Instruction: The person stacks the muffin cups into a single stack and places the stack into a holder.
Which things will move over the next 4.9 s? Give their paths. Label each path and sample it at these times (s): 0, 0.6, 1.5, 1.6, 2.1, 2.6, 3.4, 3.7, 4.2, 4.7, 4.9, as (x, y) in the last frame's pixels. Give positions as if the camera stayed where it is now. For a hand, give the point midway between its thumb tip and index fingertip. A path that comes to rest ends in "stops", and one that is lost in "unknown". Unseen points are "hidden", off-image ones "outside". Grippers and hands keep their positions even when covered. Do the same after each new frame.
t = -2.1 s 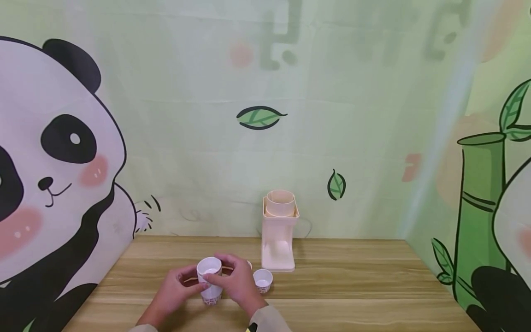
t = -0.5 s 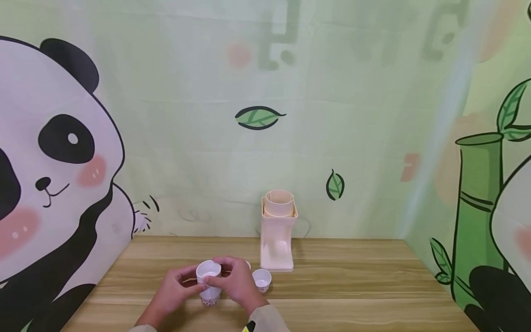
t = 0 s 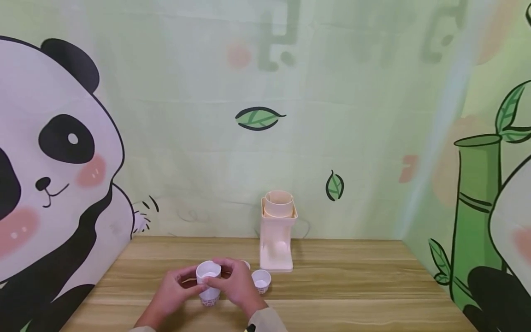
right hand: (210, 262) (220, 260) (254, 263) (256, 265) (258, 269) (257, 270) (256, 273) (256, 275) (254, 275) (248, 274) (246, 272)

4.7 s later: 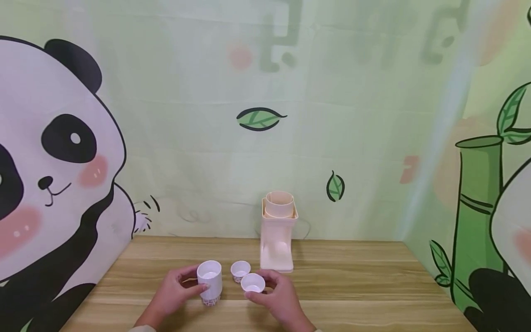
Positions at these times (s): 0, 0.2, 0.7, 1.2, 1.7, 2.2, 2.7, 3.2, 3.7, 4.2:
white paper muffin cup: (253, 285) (251, 283) (242, 277) (235, 269) (227, 263) (219, 261) (213, 260) (210, 262) (209, 266) (210, 268)
right hand: (248, 274) (247, 272) (239, 265) (233, 259) (226, 252) (219, 251) (214, 250) (211, 252) (210, 256) (211, 259)

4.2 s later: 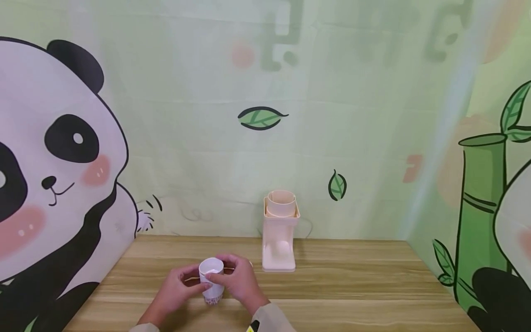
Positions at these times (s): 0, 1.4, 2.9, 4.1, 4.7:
right hand: (213, 258) (213, 260) (225, 257) (241, 260) (241, 262)

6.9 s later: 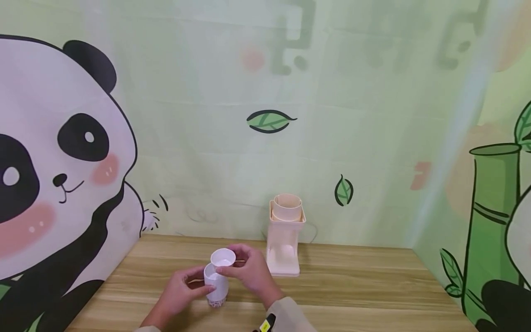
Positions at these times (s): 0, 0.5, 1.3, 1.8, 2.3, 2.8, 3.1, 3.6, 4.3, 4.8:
stack of white patterned muffin cups: (217, 286) (217, 287) (216, 285) (217, 285) (216, 285) (217, 285) (217, 284) (220, 284) (219, 283) (222, 276)
white paper muffin cup: (223, 260) (217, 263) (216, 270) (216, 271) hidden hidden hidden hidden hidden hidden
right hand: (222, 251) (216, 254) (216, 261) (216, 260) (216, 261) (217, 261) (219, 262) (224, 264) (225, 265) (227, 258)

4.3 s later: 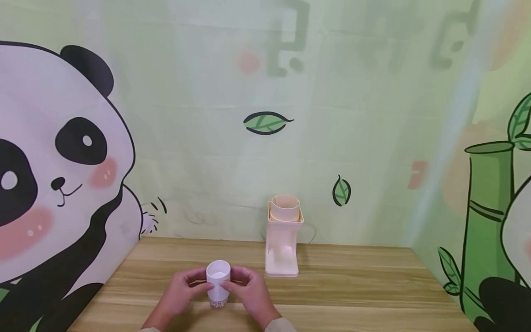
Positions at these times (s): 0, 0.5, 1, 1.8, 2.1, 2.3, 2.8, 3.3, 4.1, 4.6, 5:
stack of white patterned muffin cups: (218, 284) (221, 277) (225, 265) (236, 245) (239, 238) (241, 232) (247, 220) (253, 206) (269, 190) (277, 186) (282, 185)
left hand: (216, 268) (217, 260) (223, 250) (232, 232) (235, 224) (237, 219) (241, 208) (247, 195) (261, 180) (269, 177) (274, 176)
right hand: (224, 266) (225, 259) (230, 248) (239, 230) (243, 223) (245, 219) (249, 207) (255, 194) (271, 181) (279, 176) (284, 177)

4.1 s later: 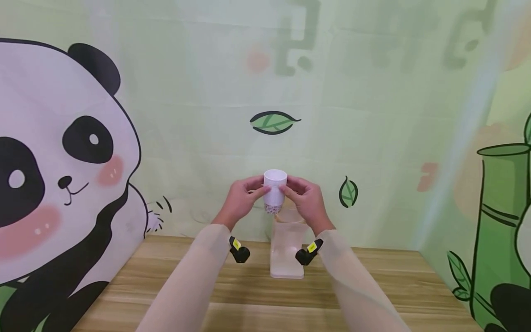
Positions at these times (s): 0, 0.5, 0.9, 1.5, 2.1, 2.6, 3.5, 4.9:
stack of white patterned muffin cups: (275, 191) (283, 186) (289, 185) (292, 190) (292, 195) (292, 199) stops
left hand: (267, 181) (275, 177) (280, 177) (283, 181) (284, 188) (284, 193) (285, 195) (279, 196)
right hand: (277, 181) (285, 176) (290, 177) (293, 182) (293, 188) (292, 193) (291, 195) (294, 197)

